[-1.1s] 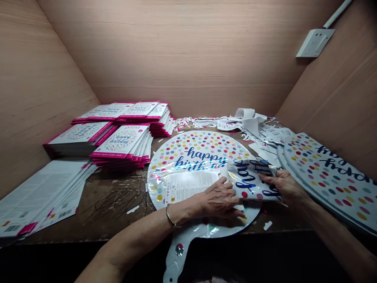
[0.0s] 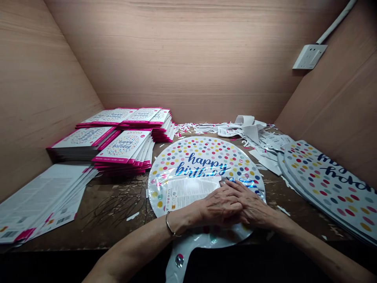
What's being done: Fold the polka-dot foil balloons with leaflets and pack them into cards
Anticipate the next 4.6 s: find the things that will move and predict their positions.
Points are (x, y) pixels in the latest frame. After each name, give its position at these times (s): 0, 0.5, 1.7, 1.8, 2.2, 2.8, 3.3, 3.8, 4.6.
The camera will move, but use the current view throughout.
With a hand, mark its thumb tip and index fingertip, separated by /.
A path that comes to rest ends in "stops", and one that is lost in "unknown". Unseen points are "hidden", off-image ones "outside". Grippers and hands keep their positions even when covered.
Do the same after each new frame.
white and pink card sleeve: (196, 196) (197, 196) (193, 202) (193, 202) (200, 203) (205, 203) (208, 199) stops
left hand: (245, 223)/(239, 214) (244, 222)/(239, 215) (186, 210)/(189, 185) (187, 208)/(189, 184) (192, 199)/(195, 183) (199, 192)/(199, 177) (236, 223)/(231, 193) (236, 223)/(230, 194) (233, 221)/(229, 195)
right hand: (230, 213)/(218, 198) (228, 208)/(215, 205) unknown

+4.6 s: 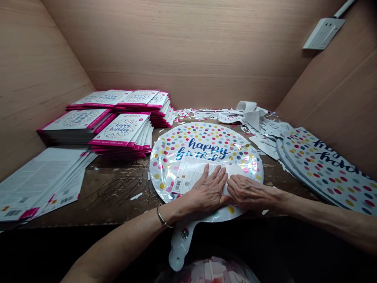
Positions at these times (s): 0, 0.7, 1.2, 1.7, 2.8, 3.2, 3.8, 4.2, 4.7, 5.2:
white and pink card sleeve: (207, 181) (216, 184) (223, 187) (220, 183) (220, 177) (221, 172) (222, 190) (228, 193) (229, 205) hidden

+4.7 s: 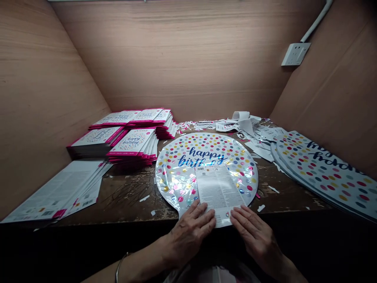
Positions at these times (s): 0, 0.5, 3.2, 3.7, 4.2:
white and pink card sleeve: (218, 193) (242, 172) (140, 129) (114, 118) (109, 116)
left hand: (207, 234)/(218, 224) (237, 158)/(234, 167) (140, 141)/(148, 134) (106, 121)/(113, 119) (165, 148)/(167, 142)
right hand: (245, 229)/(228, 220) (268, 166)/(255, 164) unknown

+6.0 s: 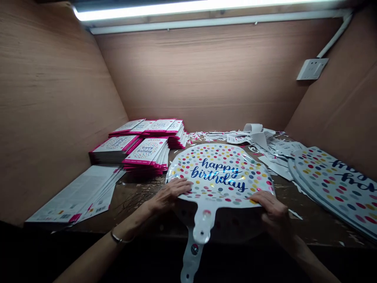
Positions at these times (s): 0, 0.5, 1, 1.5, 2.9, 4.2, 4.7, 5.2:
polka-dot foil birthday balloon: (219, 177) (218, 177) (219, 162) (221, 167) (220, 172) (268, 95) (261, 199) (257, 198)
left hand: (186, 199)/(192, 192) (179, 177)/(180, 181) (189, 153)/(184, 157) (177, 169)/(181, 173) (181, 171)/(178, 174) (177, 96)/(175, 98) (202, 173)/(205, 165) (257, 243)/(261, 226)
right hand: (266, 211)/(249, 201) (271, 195)/(264, 195) (264, 165)/(262, 166) (275, 183)/(268, 182) (273, 188)/(271, 191) unknown

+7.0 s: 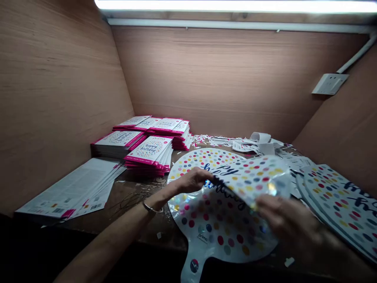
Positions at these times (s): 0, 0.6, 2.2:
polka-dot foil birthday balloon: (250, 181) (238, 207) (231, 199)
left hand: (207, 177)/(215, 179) (227, 220)/(229, 197) (215, 196)/(215, 202)

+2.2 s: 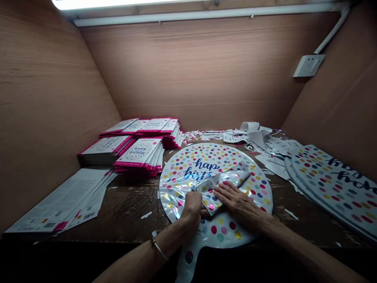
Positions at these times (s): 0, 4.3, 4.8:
polka-dot foil birthday balloon: (221, 191) (267, 193) (258, 197)
white and pink card sleeve: (60, 199) (207, 201) (204, 200)
left hand: (206, 190)/(207, 196) (254, 233)/(241, 214) (257, 233)/(244, 213)
right hand: (227, 204)/(212, 195) (276, 188)/(278, 186) (260, 188)/(259, 188)

